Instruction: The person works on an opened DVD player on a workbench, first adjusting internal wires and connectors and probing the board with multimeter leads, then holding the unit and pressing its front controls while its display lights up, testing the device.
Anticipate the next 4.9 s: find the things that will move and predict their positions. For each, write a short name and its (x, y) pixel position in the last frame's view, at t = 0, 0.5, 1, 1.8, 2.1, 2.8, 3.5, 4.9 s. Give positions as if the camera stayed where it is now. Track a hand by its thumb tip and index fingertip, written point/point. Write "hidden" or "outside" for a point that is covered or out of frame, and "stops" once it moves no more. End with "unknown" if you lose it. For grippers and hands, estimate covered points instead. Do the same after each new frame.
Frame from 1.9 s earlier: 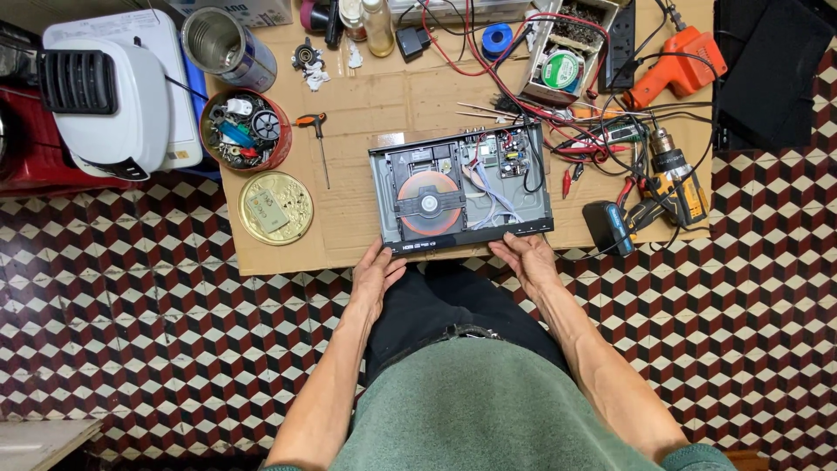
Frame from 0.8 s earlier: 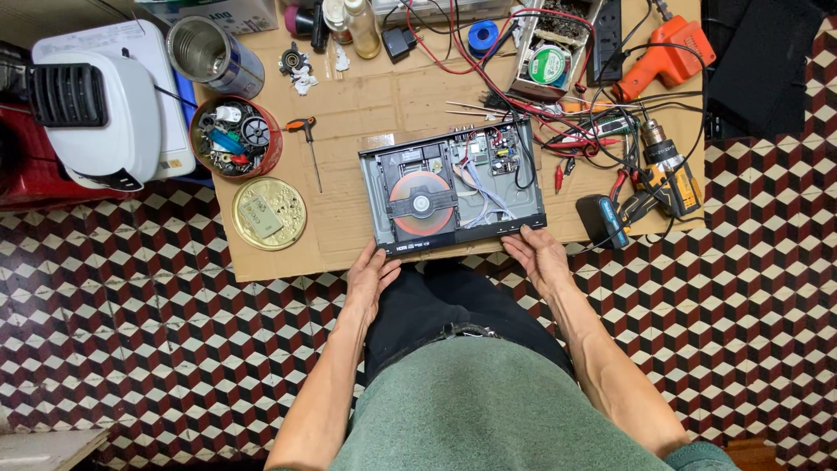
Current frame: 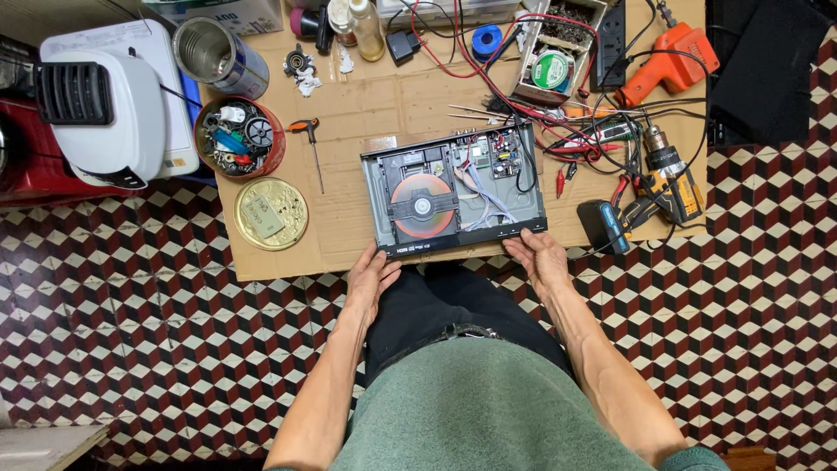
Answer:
left hand: (382, 253)/(378, 241) (382, 253)/(377, 242) (382, 252)/(375, 241) (382, 253)/(375, 242) (383, 252)/(376, 241) (363, 239)/(363, 232) (359, 231)/(365, 226) (359, 230)/(366, 229)
right hand: (526, 230)/(526, 238) (526, 230)/(527, 237) (527, 228)/(526, 237) (549, 229)/(546, 228) (552, 219)/(545, 210) (555, 209)/(552, 207) (560, 198)/(559, 199) (570, 198)/(565, 198)

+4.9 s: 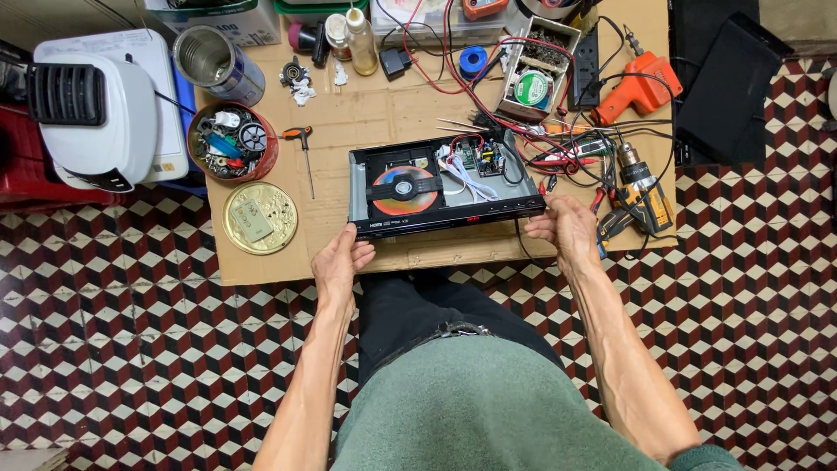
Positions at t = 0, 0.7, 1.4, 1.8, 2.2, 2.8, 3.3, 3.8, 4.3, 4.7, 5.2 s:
opened black DVD player: (445, 184) (444, 184) (443, 184) (443, 184) (444, 184) (445, 185) (443, 190) (438, 196) stops
left hand: (351, 228)/(357, 229) (348, 227)/(357, 231) (349, 227)/(358, 229) (349, 227)/(358, 229) (351, 227)/(359, 229) (351, 227)/(358, 229) (358, 242)/(368, 244) (365, 249)/(363, 246) (363, 251)/(362, 246) stops
right hand: (551, 200)/(546, 201) (556, 198)/(545, 200) (557, 198)/(545, 199) (557, 197)/(546, 200) (558, 198)/(546, 200) (559, 200)/(546, 201) (548, 216)/(536, 219) (534, 223)/(525, 224) (529, 229)/(519, 226) (520, 232)/(516, 229) (484, 244)/(487, 238)

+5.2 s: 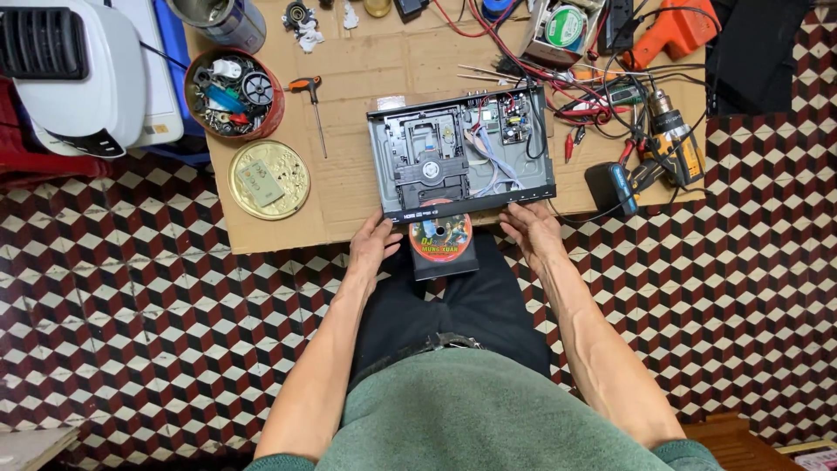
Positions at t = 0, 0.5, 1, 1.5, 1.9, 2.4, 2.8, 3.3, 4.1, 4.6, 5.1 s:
right hand: (513, 206)/(515, 200) (510, 203)/(510, 209) (510, 203)/(511, 210) (511, 204)/(511, 210) (522, 214)/(516, 215) (531, 210)/(525, 212) (526, 201)/(524, 206) (521, 200)/(523, 206) (524, 206)/(518, 208) (557, 209)/(560, 196) (542, 211)/(550, 188)

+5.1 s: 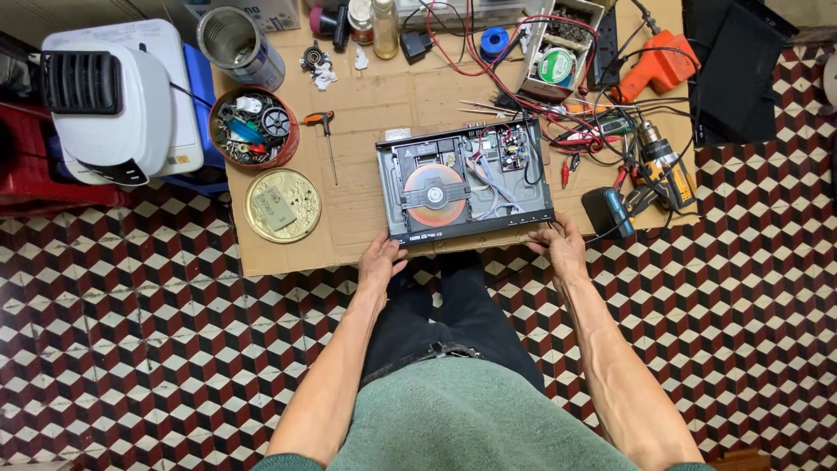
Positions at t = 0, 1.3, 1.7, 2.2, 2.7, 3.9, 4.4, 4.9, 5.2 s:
left hand: (394, 242)/(389, 230) (377, 209)/(376, 201) (375, 206)/(374, 199) (373, 203)/(374, 197) stops
right hand: (543, 232)/(549, 211) (577, 201)/(586, 180) (574, 200)/(590, 179) (569, 197)/(588, 175) (567, 198)/(591, 174) (563, 200)/(592, 173) stops

